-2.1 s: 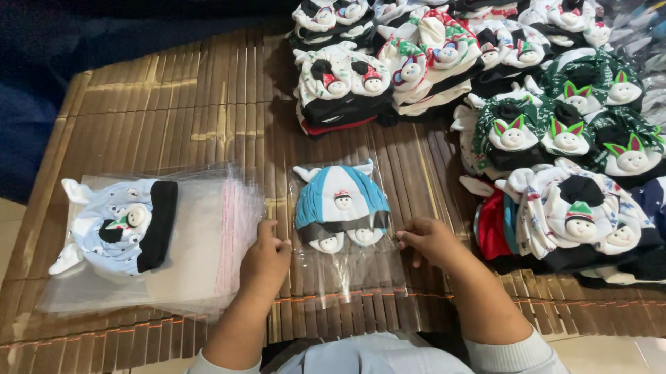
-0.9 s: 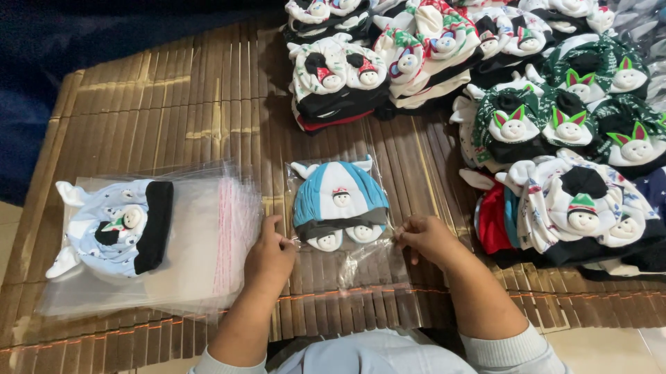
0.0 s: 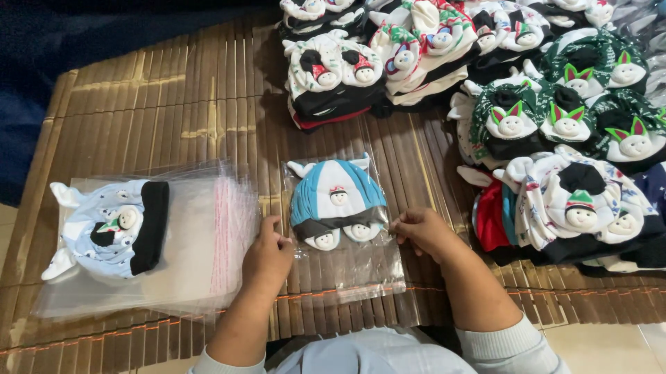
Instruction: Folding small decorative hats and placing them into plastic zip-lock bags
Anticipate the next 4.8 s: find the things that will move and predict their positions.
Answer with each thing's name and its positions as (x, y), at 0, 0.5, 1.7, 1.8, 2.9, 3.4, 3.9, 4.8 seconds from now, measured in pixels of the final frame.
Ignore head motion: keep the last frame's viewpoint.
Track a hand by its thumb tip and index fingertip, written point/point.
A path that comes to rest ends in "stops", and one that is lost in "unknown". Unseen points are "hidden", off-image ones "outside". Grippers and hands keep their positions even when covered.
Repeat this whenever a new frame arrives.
left hand: (285, 244)/(279, 223) (285, 244)/(280, 221) (288, 250)/(282, 230) (287, 249)/(282, 232) (298, 256)/(286, 237) (297, 254)/(292, 242) (294, 253)/(291, 240) (285, 234)/(276, 215)
right hand: (395, 228)/(395, 227) (399, 236)/(399, 235) (399, 235)/(398, 234) (400, 235)/(399, 233) (396, 241)/(394, 238) (395, 242)/(395, 240) (397, 241)/(397, 238) (402, 219)/(403, 215)

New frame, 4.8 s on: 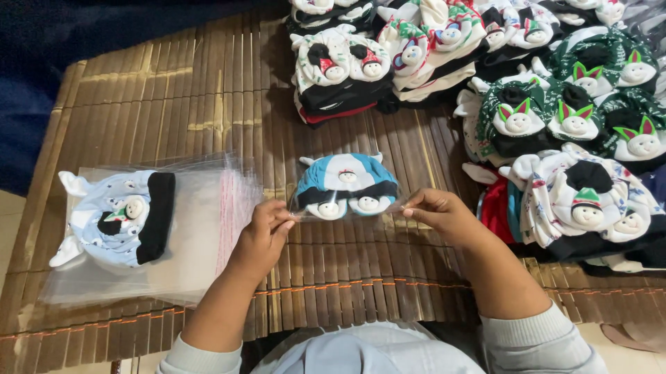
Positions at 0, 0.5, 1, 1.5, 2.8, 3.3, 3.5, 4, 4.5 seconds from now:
left hand: (289, 225)/(281, 205) (295, 235)/(299, 223) (295, 240)/(301, 213) (298, 222)/(294, 202) (342, 193)/(336, 162) stops
right hand: (406, 212)/(407, 208) (404, 220)/(407, 217) (401, 226)/(406, 222) (403, 218)/(403, 218) (347, 192)/(348, 163) stops

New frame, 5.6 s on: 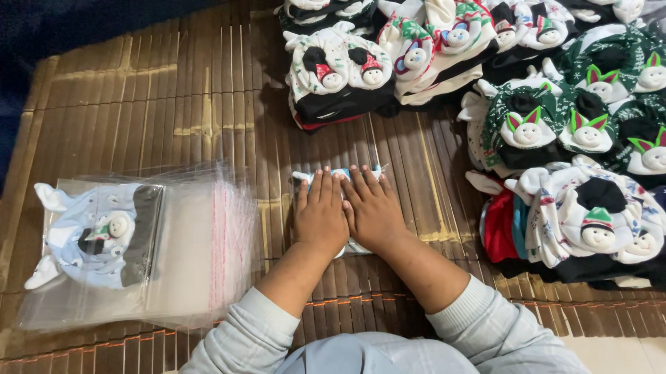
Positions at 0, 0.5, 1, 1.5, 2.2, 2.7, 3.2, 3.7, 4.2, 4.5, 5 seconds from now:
blue and white striped hat set in clear plastic bag: (342, 208) (344, 212) (342, 210) (343, 208) (338, 220) (334, 223) (338, 237) (340, 237) (340, 237) (339, 237) (221, 137)
left hand: (342, 206)/(336, 176) (322, 189)/(321, 165) (341, 197)/(330, 167) (340, 198)/(329, 168) (304, 195)/(310, 172) (286, 233)/(282, 232) (306, 226)/(283, 211) (305, 229)/(293, 214) (304, 227)/(292, 214) (305, 232)/(293, 208) (171, 136)/(155, 107)
right hand: (345, 204)/(342, 177) (362, 186)/(351, 166) (347, 198)/(347, 169) (346, 198)/(347, 169) (338, 221)/(340, 177) (328, 268)/(319, 218) (336, 289)/(324, 248) (346, 245)/(348, 202) (349, 238)/(348, 202) (355, 237)/(351, 200) (363, 233)/(359, 199)

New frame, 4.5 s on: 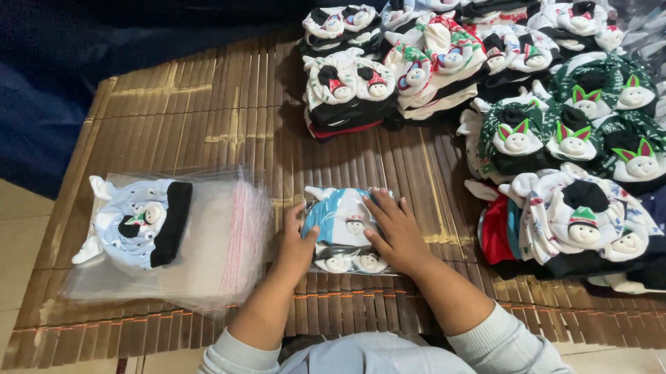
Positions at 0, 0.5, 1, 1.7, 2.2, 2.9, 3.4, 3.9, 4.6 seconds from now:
blue and white striped hat set in clear plastic bag: (350, 230) (248, 135) (180, 129) (167, 122) stops
white patterned hat with ears and black brim: (349, 80) (349, 80) (349, 80) (349, 80) (349, 80) (360, 76) (358, 75) (358, 45) (374, 200)
white bootie with red-capped face: (334, 84) (334, 84) (334, 84) (334, 84) (334, 84) (343, 78) (345, 63) (346, 47) (360, 209)
white bootie with red-capped face: (375, 80) (375, 80) (375, 80) (375, 80) (375, 80) (384, 73) (379, 66) (377, 40) (393, 213)
left hand: (318, 229)/(308, 206) (204, 134)/(193, 108) (143, 132)/(136, 108) (227, 124)/(189, 102) (217, 134)/(190, 110) (331, 89)/(318, 99) (340, 68)/(324, 74) (341, 59)/(331, 54) (348, 220)/(337, 216)
right hand: (365, 232)/(362, 198) (373, 229)/(370, 197) (369, 235)/(373, 204) (365, 235)/(371, 203) (368, 235)/(375, 202) (409, 92)/(410, 95) (390, 70)/(397, 83) (386, 49)/(395, 51) (402, 228)/(415, 225)

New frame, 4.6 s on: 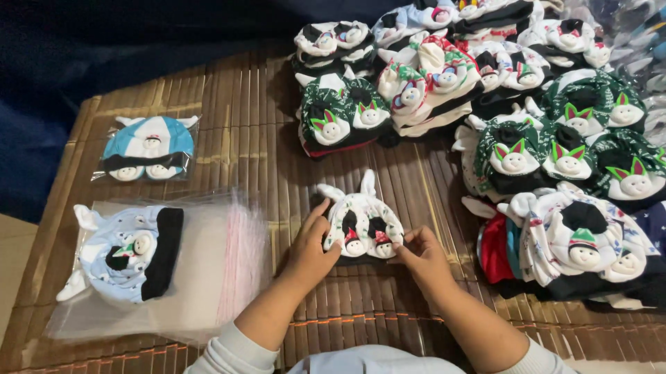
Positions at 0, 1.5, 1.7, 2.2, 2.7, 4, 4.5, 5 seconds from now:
white patterned hat with ears and black brim: (363, 221) (359, 234) (359, 234) (359, 234) (360, 230) (365, 221) (361, 225) (368, 226)
white bootie with red-capped face: (350, 234) (328, 223) (291, 212) (292, 234) stops
white bootie with red-capped face: (383, 235) (407, 222) (437, 214) (415, 222) (414, 221) (391, 247) (382, 255) (386, 255)
left hand: (338, 242)/(326, 238) (327, 236)/(325, 205) (286, 235)/(291, 203) (293, 266)/(307, 240) (347, 257)/(360, 230) (364, 238)/(376, 225) (348, 248)/(356, 234) (355, 261)/(355, 234)
right hand: (392, 247)/(405, 243) (424, 220)/(412, 215) (443, 214)/(439, 201) (411, 248)/(403, 219) (414, 250)/(404, 218) (385, 259)/(381, 245) (388, 267)/(385, 251) (287, 260)/(281, 231)

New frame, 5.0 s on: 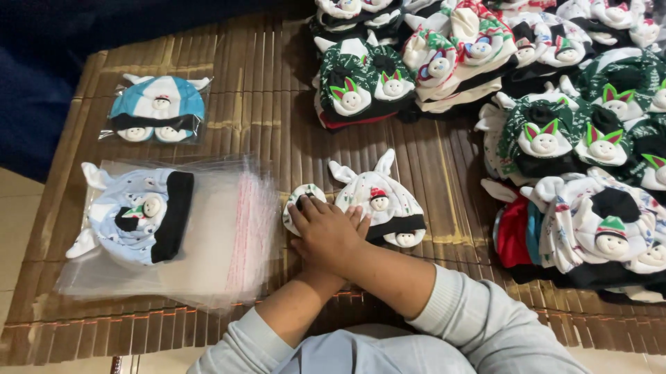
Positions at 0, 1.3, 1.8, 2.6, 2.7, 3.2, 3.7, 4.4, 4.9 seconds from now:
white bootie with red-capped face: (305, 206) (369, 221) (358, 227) (350, 238) (351, 238) (360, 240) stops
left hand: (363, 239)/(366, 212) (355, 208)/(350, 207) (349, 223)/(348, 215) (337, 228)/(338, 222) (338, 228)/(340, 224) (341, 235)/(336, 219) (337, 227)/(339, 222) (336, 230)/(339, 232) (355, 218)/(353, 209)
right hand: (297, 235)/(292, 205) (368, 243)/(356, 225) (357, 237)/(357, 220) (358, 253)/(349, 232) (358, 253)/(349, 232) (404, 236)/(400, 224) (413, 235)/(411, 226) (422, 243)/(416, 238) (408, 231)/(408, 221)

